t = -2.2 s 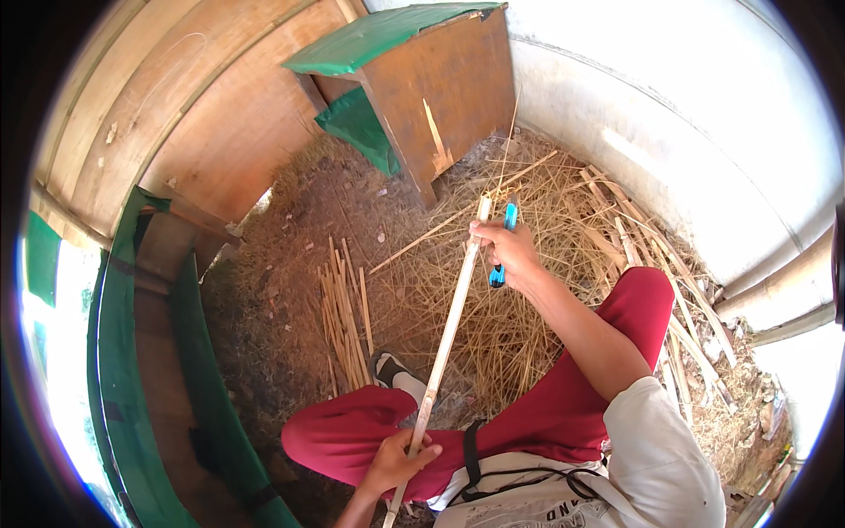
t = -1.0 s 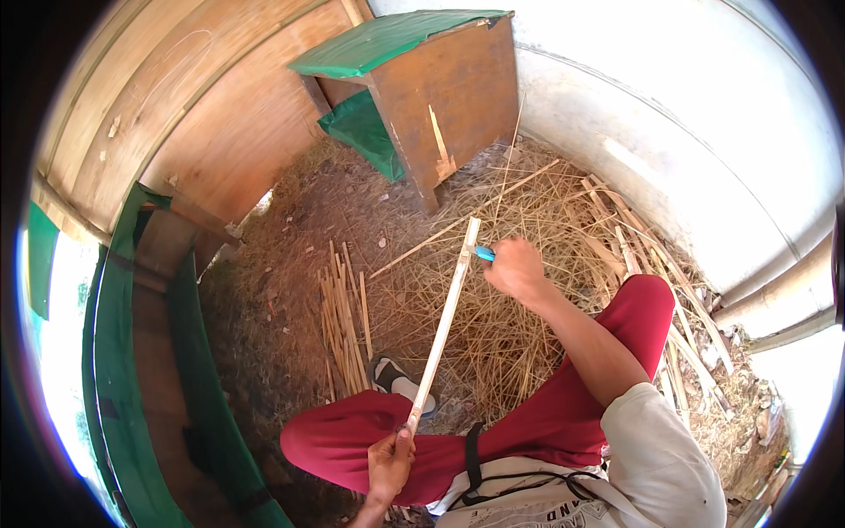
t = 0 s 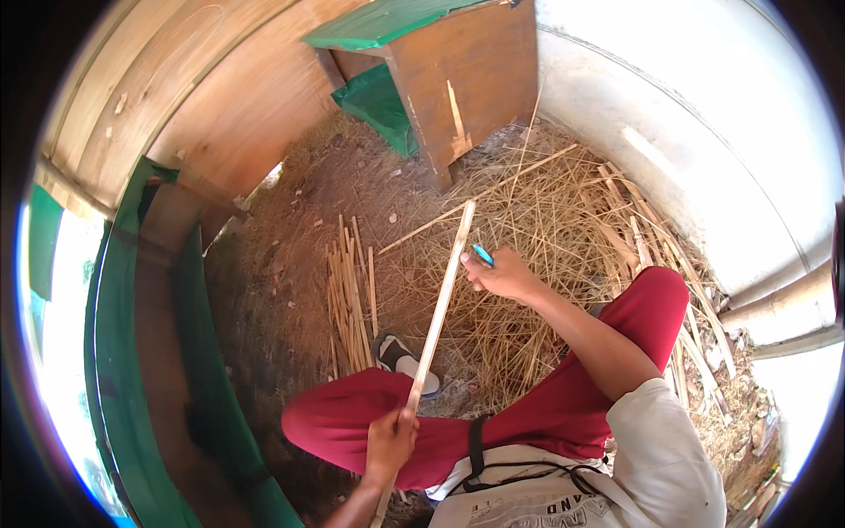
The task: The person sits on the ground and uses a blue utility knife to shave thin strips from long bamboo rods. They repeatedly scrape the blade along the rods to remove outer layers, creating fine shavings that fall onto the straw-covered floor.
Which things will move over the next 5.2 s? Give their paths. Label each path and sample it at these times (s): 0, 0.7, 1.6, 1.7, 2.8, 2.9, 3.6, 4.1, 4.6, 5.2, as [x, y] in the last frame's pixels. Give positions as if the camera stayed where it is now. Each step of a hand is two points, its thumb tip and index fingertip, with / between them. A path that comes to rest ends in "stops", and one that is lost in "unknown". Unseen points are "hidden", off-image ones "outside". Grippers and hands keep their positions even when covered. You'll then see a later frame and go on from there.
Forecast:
long bamboo strip: [425, 363] [443, 304] [435, 274] [429, 265] [449, 234] [450, 236] [413, 301] [446, 327] [450, 355] [462, 378]
blue utility knife: [491, 261] [500, 258] [543, 221] [549, 216] [564, 215] [560, 214] [515, 221] [490, 277] [502, 281] [547, 242]
left hand: [408, 410]/[416, 431] [406, 324]/[426, 345] [195, 333]/[199, 331] [194, 363]/[193, 355] [368, 351]/[336, 331] [389, 309]/[363, 283] [385, 347]/[400, 362] [430, 371]/[440, 387] [437, 381]/[445, 395] [430, 435]/[435, 450]
right hand: [461, 261]/[480, 285] [466, 247]/[473, 257] [526, 182]/[530, 199] [534, 176]/[535, 192] [557, 168]/[553, 184] [550, 169]/[548, 185] [504, 224]/[511, 222] [491, 285]/[502, 288] [498, 288]/[504, 291] [538, 245]/[540, 245]

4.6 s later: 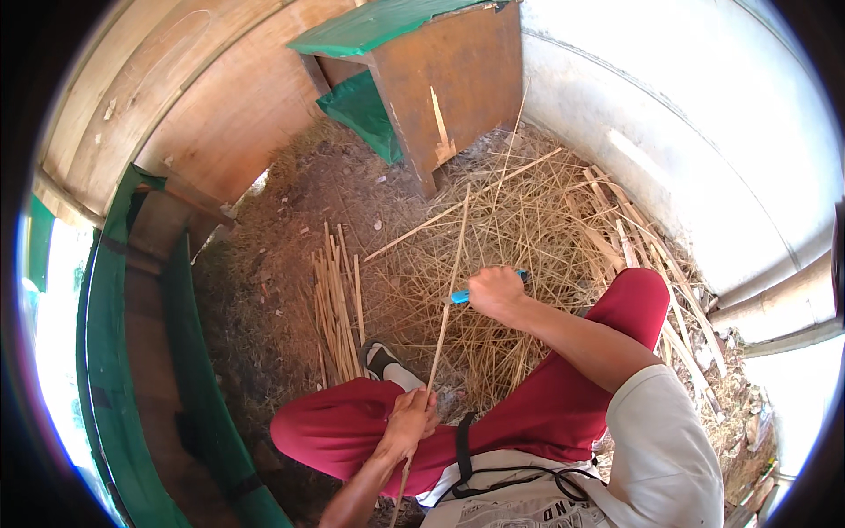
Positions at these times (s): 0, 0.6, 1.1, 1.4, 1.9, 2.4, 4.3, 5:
long bamboo strip: [436, 363] [448, 386] [417, 381] [427, 353] [438, 340] [449, 361] [435, 371] [406, 369]
blue utility knife: [486, 288] [531, 248] [487, 261] [485, 279] [484, 276] [508, 248] [485, 294] [498, 252]
left hand: [423, 389]/[431, 402] [418, 442]/[423, 458] [395, 412]/[415, 434] [424, 376]/[433, 397] [449, 383]/[434, 398] [441, 426]/[432, 430] [433, 427]/[427, 424] [399, 451]/[387, 456]
right hand: [483, 295]/[488, 298] [522, 250]/[524, 250] [482, 270]/[491, 272] [480, 289]/[486, 288] [480, 285]/[486, 286] [504, 259]/[507, 261] [480, 299]/[486, 303] [494, 261]/[499, 261]

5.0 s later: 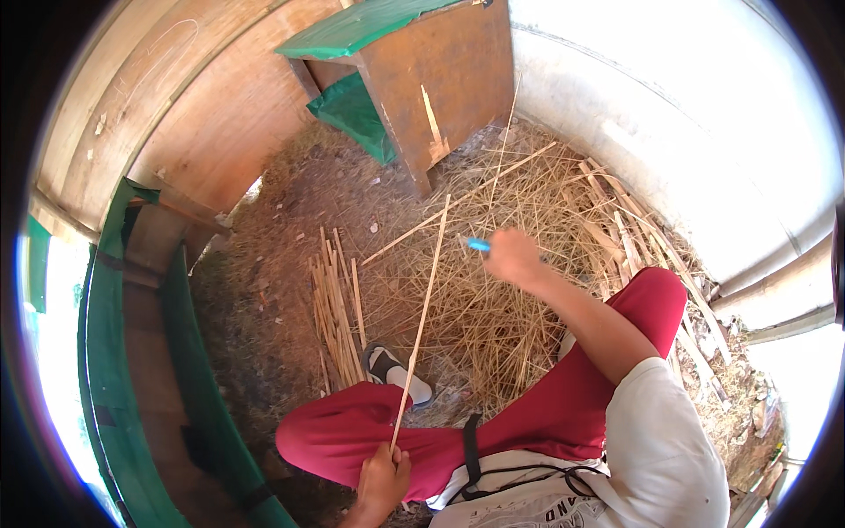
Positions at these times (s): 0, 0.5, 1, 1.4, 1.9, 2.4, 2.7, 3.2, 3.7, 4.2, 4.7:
long bamboo strip: [409, 374] [436, 351] [462, 401] [411, 368] [445, 339] [471, 391] [419, 366] [446, 341] [445, 352] [454, 382] [425, 377]
blue utility knife: [496, 249] [486, 294] [539, 258] [491, 263] [482, 292] [556, 241] [491, 268] [490, 290] [492, 292] [525, 253] [502, 245]
left hand: [406, 457]/[395, 462] [445, 419]/[429, 425] [433, 485]/[425, 486] [420, 452]/[411, 454] [437, 407]/[443, 411] [433, 467]/[433, 478] [410, 436]/[421, 447] [435, 392]/[444, 404] [434, 401]/[443, 418] [427, 453]/[434, 466] [401, 476]/[395, 469]
right hand: [493, 260]/[498, 259] [481, 302]/[489, 303] [526, 259]/[530, 258] [478, 266]/[483, 273] [485, 296]/[489, 296] [545, 243]/[549, 239] [491, 276]/[494, 275] [487, 297]/[492, 298] [490, 296]/[496, 298] [516, 259]/[518, 259] [500, 255]/[502, 256]

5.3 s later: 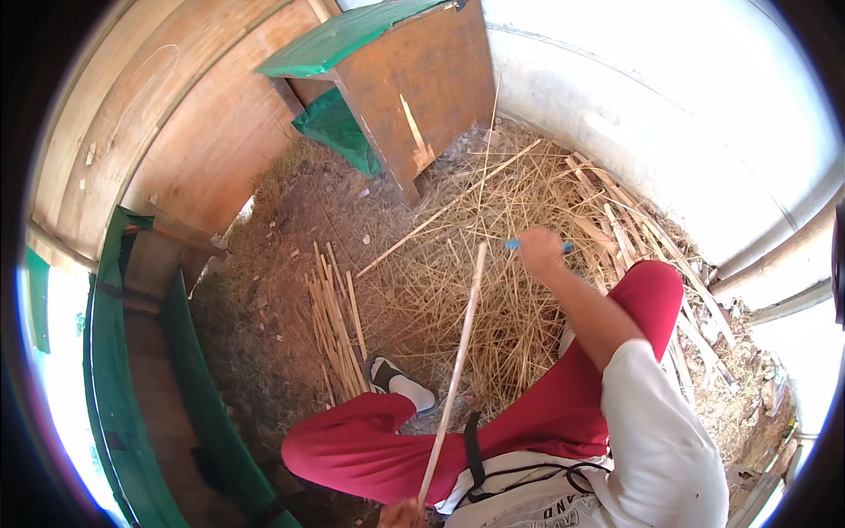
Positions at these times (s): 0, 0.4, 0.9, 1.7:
long bamboo strip: [452, 393] [402, 367] [435, 343] [414, 384]
blue utility knife: [537, 246] [474, 261] [481, 291] [507, 251]
left hand: [415, 495]/[417, 495] [413, 458]/[412, 452] [436, 391]/[434, 394] [417, 475]/[406, 468]
right hand: [529, 248]/[533, 248] [461, 271]/[467, 275] [474, 298]/[480, 296] [498, 255]/[503, 253]

